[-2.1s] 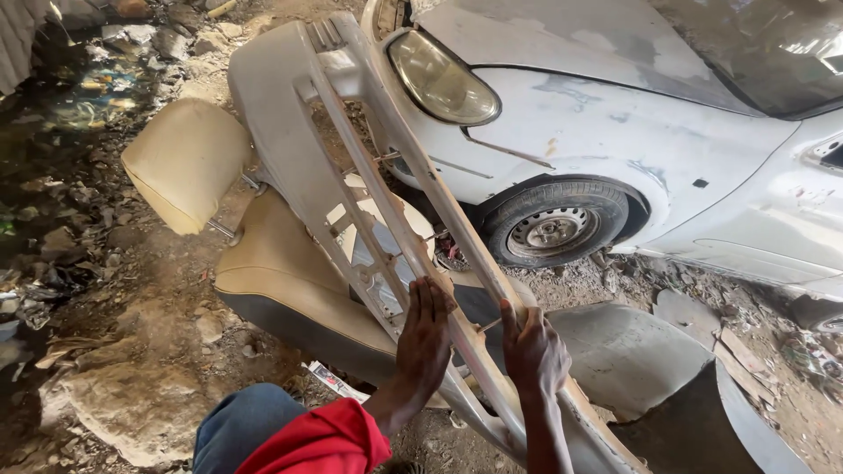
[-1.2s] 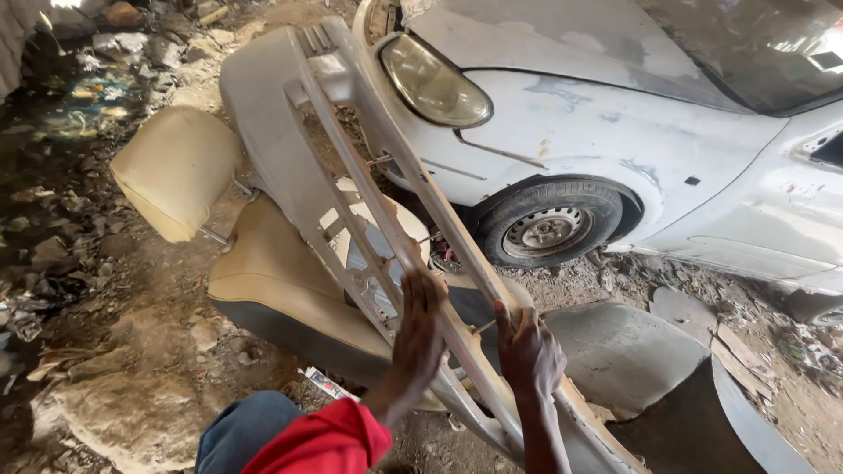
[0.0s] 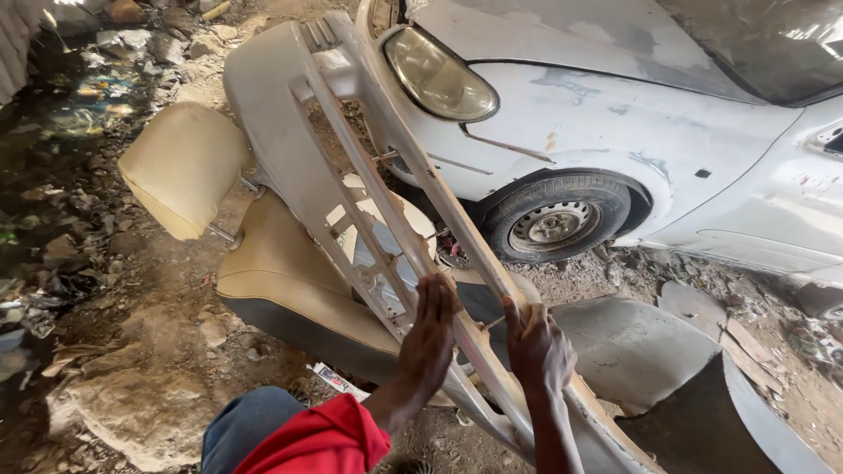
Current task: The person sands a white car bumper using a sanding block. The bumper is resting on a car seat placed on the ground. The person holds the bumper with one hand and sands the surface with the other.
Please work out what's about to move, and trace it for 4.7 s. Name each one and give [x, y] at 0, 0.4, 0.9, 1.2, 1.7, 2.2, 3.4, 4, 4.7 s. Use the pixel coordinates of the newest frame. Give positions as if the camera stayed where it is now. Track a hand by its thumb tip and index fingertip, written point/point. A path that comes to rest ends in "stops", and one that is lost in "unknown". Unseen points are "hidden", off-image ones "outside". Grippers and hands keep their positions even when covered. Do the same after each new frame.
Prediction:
reddish-brown sanding block: [440, 287] [428, 277] [432, 281] [419, 267] [424, 278] [429, 277] [427, 281] [430, 281] [437, 282]
left hand: [423, 333]/[442, 284] [429, 324]/[431, 277] [434, 324]/[436, 280] [422, 312]/[421, 270] [419, 323]/[426, 270] [423, 314]/[437, 274] [430, 321]/[434, 280] [444, 309]/[431, 280] [437, 319]/[441, 285]

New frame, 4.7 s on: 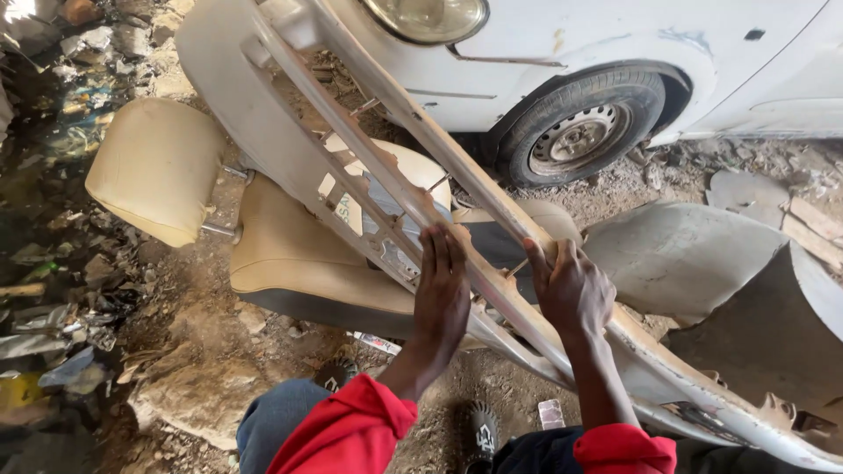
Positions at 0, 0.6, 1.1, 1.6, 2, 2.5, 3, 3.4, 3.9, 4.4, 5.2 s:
reddish-brown sanding block: [447, 238] [415, 201] [426, 208] [438, 227] [429, 220] [439, 230] [428, 226] [390, 178] [385, 179] [391, 185] [411, 196]
left hand: [455, 277]/[451, 241] [425, 231]/[416, 197] [435, 247]/[431, 207] [439, 266]/[442, 231] [438, 258]/[435, 218] [448, 266]/[444, 227] [442, 268]/[436, 226] [400, 217]/[396, 179] [401, 218]/[386, 175] [408, 222]/[395, 184] [422, 235]/[418, 197]

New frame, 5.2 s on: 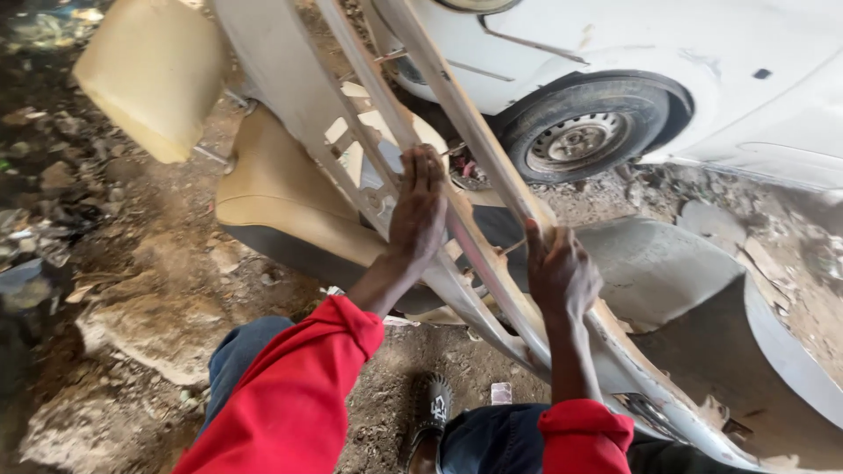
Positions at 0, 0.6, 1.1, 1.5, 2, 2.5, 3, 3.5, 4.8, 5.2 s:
reddish-brown sanding block: [425, 159] [447, 201] [447, 204] [437, 187] [444, 206] [452, 206] [441, 192] [431, 180] [422, 162] [476, 176]
left hand: [428, 200]/[432, 161] [450, 238]/[453, 206] [443, 243]/[450, 210] [445, 222]/[446, 183] [442, 246]/[448, 215] [455, 244]/[459, 202] [444, 228]/[448, 193] [435, 217]/[438, 179] [438, 187]/[429, 158] [487, 210]/[485, 175]

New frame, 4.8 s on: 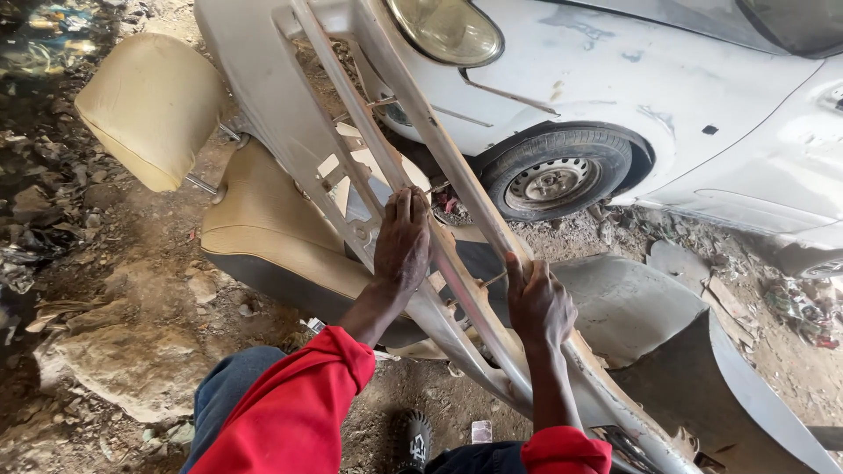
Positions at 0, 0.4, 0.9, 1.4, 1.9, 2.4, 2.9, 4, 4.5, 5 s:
reddish-brown sanding block: [412, 200] [463, 214] [492, 225] [505, 239] [500, 222] [497, 216] [517, 242] [504, 225] [510, 242] [512, 242]
white car bumper: [444, 254] [446, 259] [455, 265] [466, 260] stops
left hand: [427, 223]/[419, 196] [473, 246]/[472, 214] [507, 258]/[510, 227] [503, 268]/[519, 244] [500, 255]/[515, 224] [495, 243]/[508, 216] [515, 273]/[531, 248] [504, 256]/[519, 231] [505, 273]/[523, 250] [502, 271]/[524, 250]
right hand: [508, 258]/[527, 275] [506, 258]/[526, 278] [522, 263]/[527, 287] [525, 268]/[526, 284] stops

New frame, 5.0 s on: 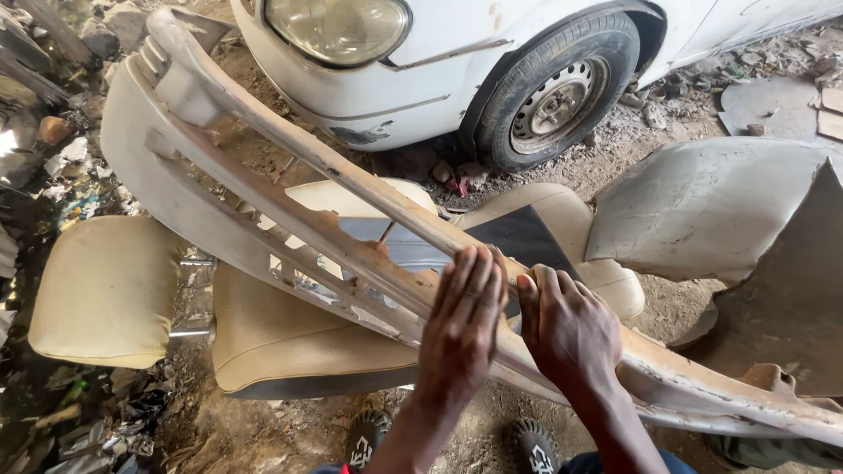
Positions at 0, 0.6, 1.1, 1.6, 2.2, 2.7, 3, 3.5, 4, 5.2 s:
reddish-brown sanding block: [481, 262] [431, 232] [453, 243] [482, 255] [471, 248] [412, 235] [403, 241] [448, 242] [454, 247] [458, 251]
left hand: [488, 300]/[497, 267] [449, 265]/[438, 226] [475, 281]/[473, 248] [499, 290]/[499, 257] [486, 284]/[484, 247] [401, 255]/[405, 224] [378, 252]/[408, 255] [457, 278]/[455, 248] [474, 277]/[456, 242] [457, 282]/[461, 248]
right hand: [523, 280]/[535, 296] [524, 278]/[535, 293] [515, 279]/[534, 275] [521, 277]/[536, 293] stops

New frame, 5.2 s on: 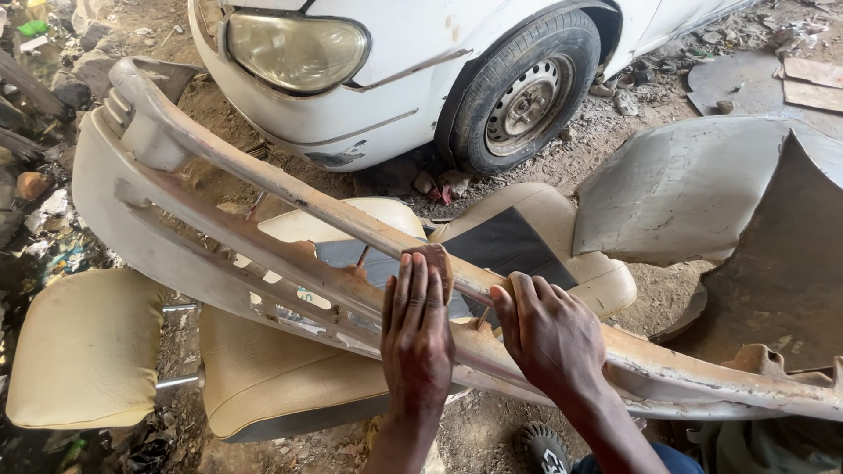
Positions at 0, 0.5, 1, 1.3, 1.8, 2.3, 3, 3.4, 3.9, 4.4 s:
reddish-brown sanding block: [429, 270] [426, 267] [423, 265] [423, 259] [424, 258] [456, 276] [419, 257] [411, 251] [406, 254] [446, 265]
left hand: [433, 300]/[432, 267] [436, 293]/[431, 261] [432, 298]/[428, 265] [429, 292]/[428, 257] [436, 292]/[428, 257] [473, 309]/[459, 275] [434, 291]/[423, 251] [428, 282]/[417, 248] [424, 289]/[410, 253] [468, 299]/[454, 264]

